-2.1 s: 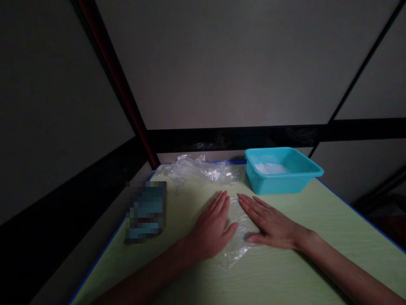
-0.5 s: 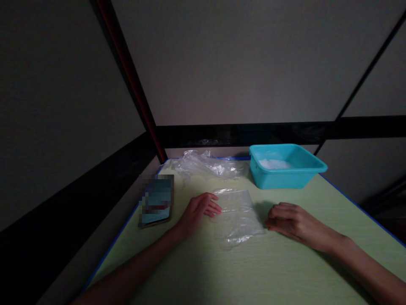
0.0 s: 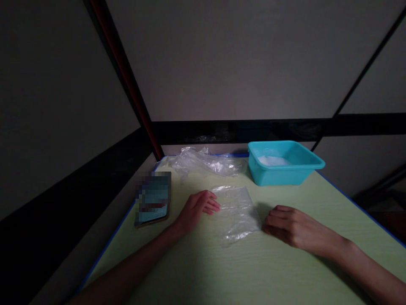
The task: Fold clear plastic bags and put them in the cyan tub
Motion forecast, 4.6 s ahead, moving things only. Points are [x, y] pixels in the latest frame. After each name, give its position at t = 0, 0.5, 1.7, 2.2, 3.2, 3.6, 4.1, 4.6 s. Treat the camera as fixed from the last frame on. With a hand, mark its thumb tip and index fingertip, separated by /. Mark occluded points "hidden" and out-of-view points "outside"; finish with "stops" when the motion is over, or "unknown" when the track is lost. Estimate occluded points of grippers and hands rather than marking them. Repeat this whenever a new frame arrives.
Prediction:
clear plastic bag: [233, 213] [233, 213] [230, 213] [230, 212] [229, 197] stops
left hand: [211, 192]/[216, 201] [211, 191]/[216, 202] [204, 188]/[209, 199] [207, 191]/[211, 200] [211, 200]/[208, 189] [212, 201]/[208, 189] [210, 205]/[205, 186] [206, 203]/[203, 184]
right hand: [267, 230]/[271, 236] [269, 232]/[258, 229] [261, 225]/[248, 219] [258, 219]/[248, 216] [248, 191]/[247, 184] [248, 193]/[243, 184] stops

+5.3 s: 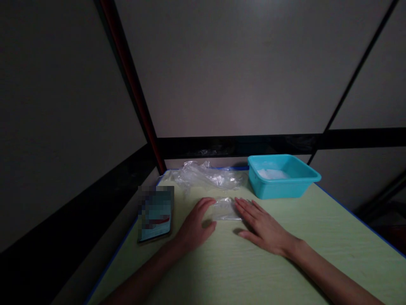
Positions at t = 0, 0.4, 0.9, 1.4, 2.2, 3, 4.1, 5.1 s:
left hand: [211, 223]/[217, 203] [226, 242]/[230, 215] [225, 243]/[228, 216] [222, 231]/[229, 217] [235, 269]/[243, 228] [234, 274]/[244, 232] [212, 220]/[215, 205] [239, 271]/[245, 232]
right hand: [241, 234]/[234, 205] [240, 242]/[233, 209] [249, 209]/[242, 196] [256, 201]/[250, 198] [261, 231]/[248, 236] [257, 230]/[244, 236] [258, 230]/[246, 237] [257, 235]/[248, 245]

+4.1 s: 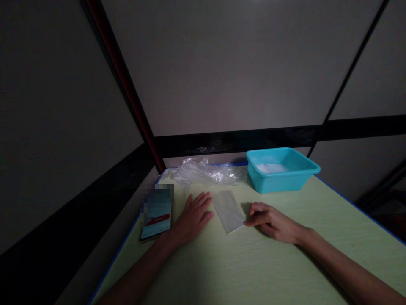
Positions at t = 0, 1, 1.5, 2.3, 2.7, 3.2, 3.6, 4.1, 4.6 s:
clear plastic bag: [228, 211] [227, 209] [227, 209] [225, 203] [223, 211] [225, 210] [225, 209] [227, 209] [228, 213]
left hand: [212, 215]/[214, 200] [239, 262]/[244, 225] [244, 285]/[249, 233] [243, 286]/[246, 239] [245, 286]/[248, 234] [244, 287]/[249, 233] [246, 288]/[249, 233] [245, 287]/[249, 233] [219, 217]/[223, 211]
right hand: [257, 223]/[246, 230] [256, 228]/[248, 237] [254, 217]/[247, 225] [225, 238]/[208, 214] [222, 219]/[209, 202] [221, 211]/[209, 195] [243, 205]/[231, 203] [243, 215]/[232, 211] [248, 224]/[242, 225]

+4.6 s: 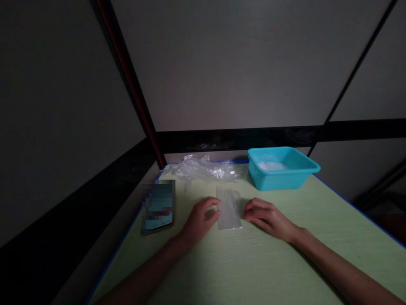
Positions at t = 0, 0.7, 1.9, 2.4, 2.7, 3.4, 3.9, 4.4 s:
left hand: [220, 213]/[224, 206] [223, 227]/[225, 216] [223, 228]/[231, 215] [226, 224]/[233, 221] [224, 222]/[230, 217] [221, 210]/[216, 192] stops
right hand: [248, 219]/[242, 220] [245, 227]/[246, 232] [246, 224]/[241, 224] [243, 229]/[236, 222] [242, 220]/[237, 220] [236, 200]/[238, 200] [242, 196]/[240, 195] [227, 223]/[224, 200]

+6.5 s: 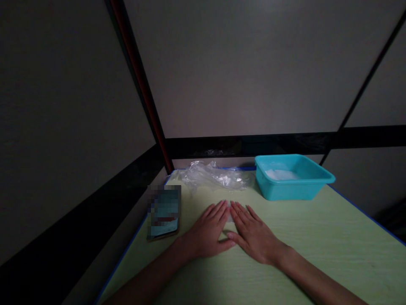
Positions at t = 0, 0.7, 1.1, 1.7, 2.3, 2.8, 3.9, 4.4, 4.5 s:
left hand: [234, 243]/[233, 209] [232, 253]/[237, 213] [232, 245]/[232, 208] [232, 245]/[231, 209] [233, 246]/[237, 215] [226, 228]/[225, 199] [225, 230]/[229, 206] [224, 221]/[230, 215] [223, 215]/[226, 218]

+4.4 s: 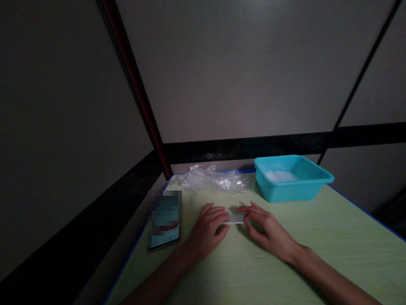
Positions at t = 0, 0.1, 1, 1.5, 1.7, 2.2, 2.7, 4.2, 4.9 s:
clear plastic bag: [235, 218] [234, 218] [241, 216] [295, 168] [307, 158] [299, 166] [294, 178] [294, 176] [291, 178]
left hand: [227, 227]/[233, 220] [226, 221]/[229, 224] [239, 223]/[236, 227] [252, 181]/[251, 183] [264, 174]/[261, 178] [269, 182]/[266, 185] stops
right hand: [247, 224]/[244, 228] [249, 220]/[247, 225] [246, 211]/[255, 203] [298, 159]/[304, 155] [308, 149]/[314, 147] [301, 161]/[299, 157] [298, 175]/[281, 174] [299, 163]/[296, 166] [300, 182]/[290, 177]

